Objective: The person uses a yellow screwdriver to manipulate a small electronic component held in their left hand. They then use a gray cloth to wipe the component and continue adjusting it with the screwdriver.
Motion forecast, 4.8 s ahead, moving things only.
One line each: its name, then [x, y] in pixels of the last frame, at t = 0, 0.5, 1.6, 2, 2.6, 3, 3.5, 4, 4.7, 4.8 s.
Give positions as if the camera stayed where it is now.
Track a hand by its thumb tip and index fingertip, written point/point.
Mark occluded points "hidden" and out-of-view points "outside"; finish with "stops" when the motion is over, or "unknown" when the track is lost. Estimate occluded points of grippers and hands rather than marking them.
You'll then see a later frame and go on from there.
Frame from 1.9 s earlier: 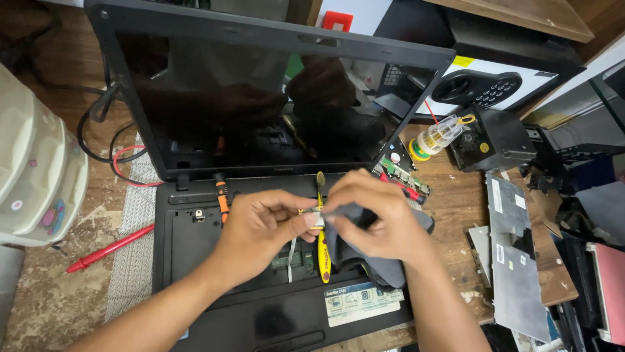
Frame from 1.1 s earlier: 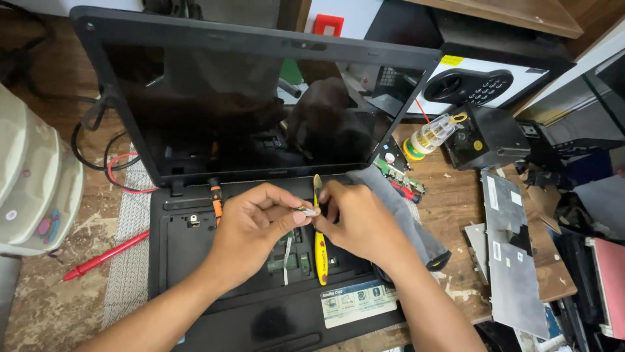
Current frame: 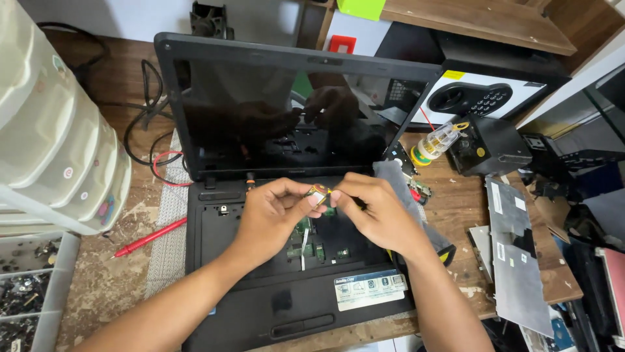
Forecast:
small circuit card with white label: [316, 196] [317, 196] [311, 210] [312, 209] [311, 207] [311, 204] [308, 191] [321, 205] stops
yellow toothbrush: [358, 215] [361, 216] [339, 214] [339, 214] [339, 214] [339, 214] [357, 209] [364, 209] [361, 217] [358, 209]
left hand: [319, 199]/[319, 188] [318, 199]/[319, 188] [318, 201]/[317, 190] [320, 201]/[319, 189] [319, 201]/[318, 189] [314, 195]/[315, 187] [311, 195]/[306, 175] [324, 211]/[319, 204] stops
right hand: [334, 190]/[339, 214] [336, 192]/[341, 215] outside unknown

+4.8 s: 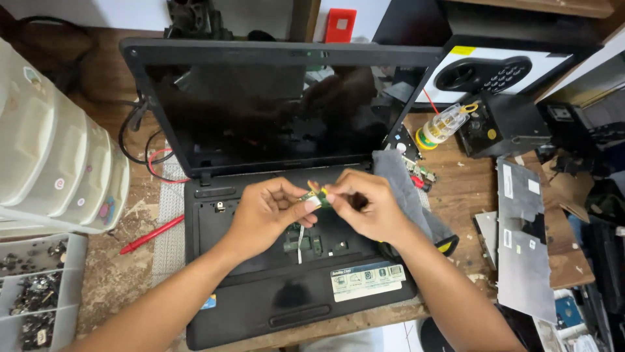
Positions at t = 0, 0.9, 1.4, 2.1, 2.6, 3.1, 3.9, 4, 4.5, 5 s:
yellow toothbrush: [352, 207] [351, 213] [364, 216] [346, 221] [359, 223] [359, 224] [361, 231] [358, 235] [347, 229] [362, 220]
right hand: [329, 196]/[332, 199] [329, 194]/[334, 199] [338, 202]/[346, 203] [331, 197]/[335, 201] [336, 204]/[342, 204] [334, 204]/[341, 204] [335, 211]/[343, 210] [332, 217]/[341, 216] [328, 211]/[336, 212] [339, 206]/[348, 208]

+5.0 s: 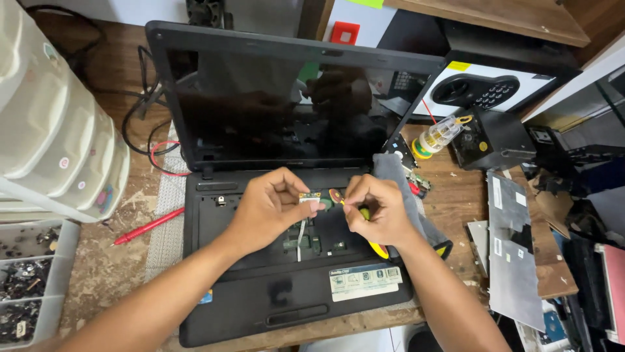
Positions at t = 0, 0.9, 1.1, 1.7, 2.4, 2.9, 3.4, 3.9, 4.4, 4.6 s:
left hand: [317, 208]/[309, 194] [315, 204]/[322, 205] [315, 203]/[321, 207] [316, 205]/[322, 209] [312, 198]/[320, 199] [312, 195]/[318, 195] [312, 196]/[320, 194] [314, 202]/[322, 204] [316, 202]/[324, 204] [316, 205]/[322, 210]
right hand: [340, 204]/[349, 206] [336, 206]/[340, 212] [330, 199]/[330, 204] stops

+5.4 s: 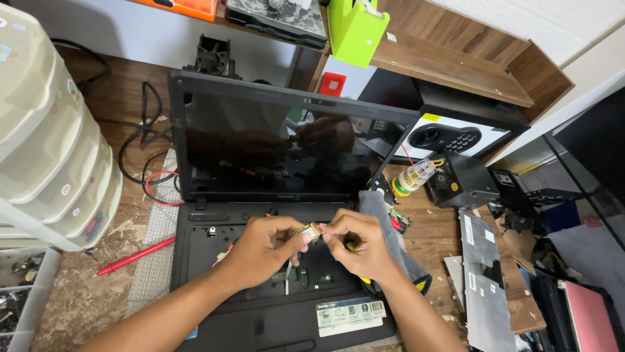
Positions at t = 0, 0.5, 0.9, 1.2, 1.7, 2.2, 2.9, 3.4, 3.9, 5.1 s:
yellow toothbrush: [349, 245] [348, 246] [347, 246] [346, 247] [347, 249] [346, 248] [344, 244] [340, 248] [333, 247] [341, 252]
left hand: [310, 237]/[307, 250] [305, 237]/[308, 245] [306, 237]/[310, 245] [307, 243]/[311, 253] [306, 235]/[309, 242] [308, 239]/[314, 243] [305, 228]/[309, 230] [303, 230]/[306, 233] [307, 235]/[307, 241] [312, 225]/[315, 222]
right hand: [323, 233]/[327, 240] [324, 233]/[323, 239] [323, 232]/[323, 237] [322, 232]/[320, 237] [323, 236]/[324, 238] [323, 233]/[322, 236] [319, 229]/[319, 234] [319, 229]/[319, 233] [317, 228]/[315, 230] [327, 226]/[321, 215]

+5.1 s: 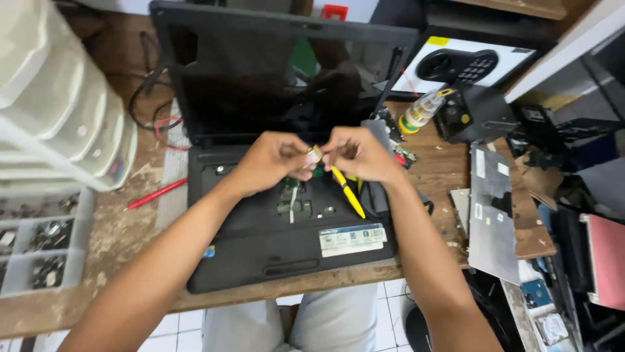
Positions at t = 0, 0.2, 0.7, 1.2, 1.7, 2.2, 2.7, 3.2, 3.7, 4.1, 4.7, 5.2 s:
small circuit card with white label: [312, 155] [310, 166] [307, 161] [306, 159] [304, 157] [299, 152] [299, 161] [304, 162] [303, 162] [302, 159] [300, 157] [304, 161]
yellow toothbrush: [343, 184] [343, 186] [336, 186] [337, 185] [336, 183] [348, 165] [342, 168] stops
left hand: [311, 158]/[315, 156] [310, 167]/[310, 165] [309, 166]/[308, 162] [308, 163]/[307, 159] [306, 161]/[307, 157] [305, 157]/[308, 157] [299, 167]/[304, 174] [304, 171]/[300, 180] [302, 167]/[294, 181] stops
right hand: [328, 160]/[321, 150] [325, 169]/[321, 164] [319, 165]/[318, 162] [319, 166]/[319, 161] [319, 165]/[318, 160] [329, 144]/[324, 141] [314, 162]/[317, 166] [315, 157]/[318, 162] [310, 157]/[318, 168] stops

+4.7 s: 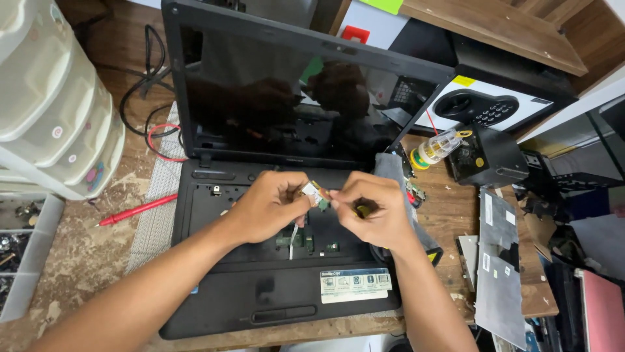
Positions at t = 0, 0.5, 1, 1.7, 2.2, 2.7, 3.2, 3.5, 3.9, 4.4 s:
yellow toothbrush: [360, 211] [361, 211] [360, 211] [357, 209] [355, 211] [360, 216] [362, 211] [353, 217] [336, 221] [336, 221]
gray and yellow cloth: [404, 208] [404, 208] [404, 208] [404, 208] [404, 208] [404, 208] [404, 208] [404, 208] [404, 208] [390, 212]
right hand: [328, 196]/[338, 209] [329, 195]/[336, 209] [331, 191]/[342, 211] [331, 185]/[342, 206] [330, 193]/[339, 207] [332, 196]/[344, 216] [336, 187]/[343, 205] [332, 191]/[337, 195] [345, 193]/[348, 193] [362, 225]/[379, 225]

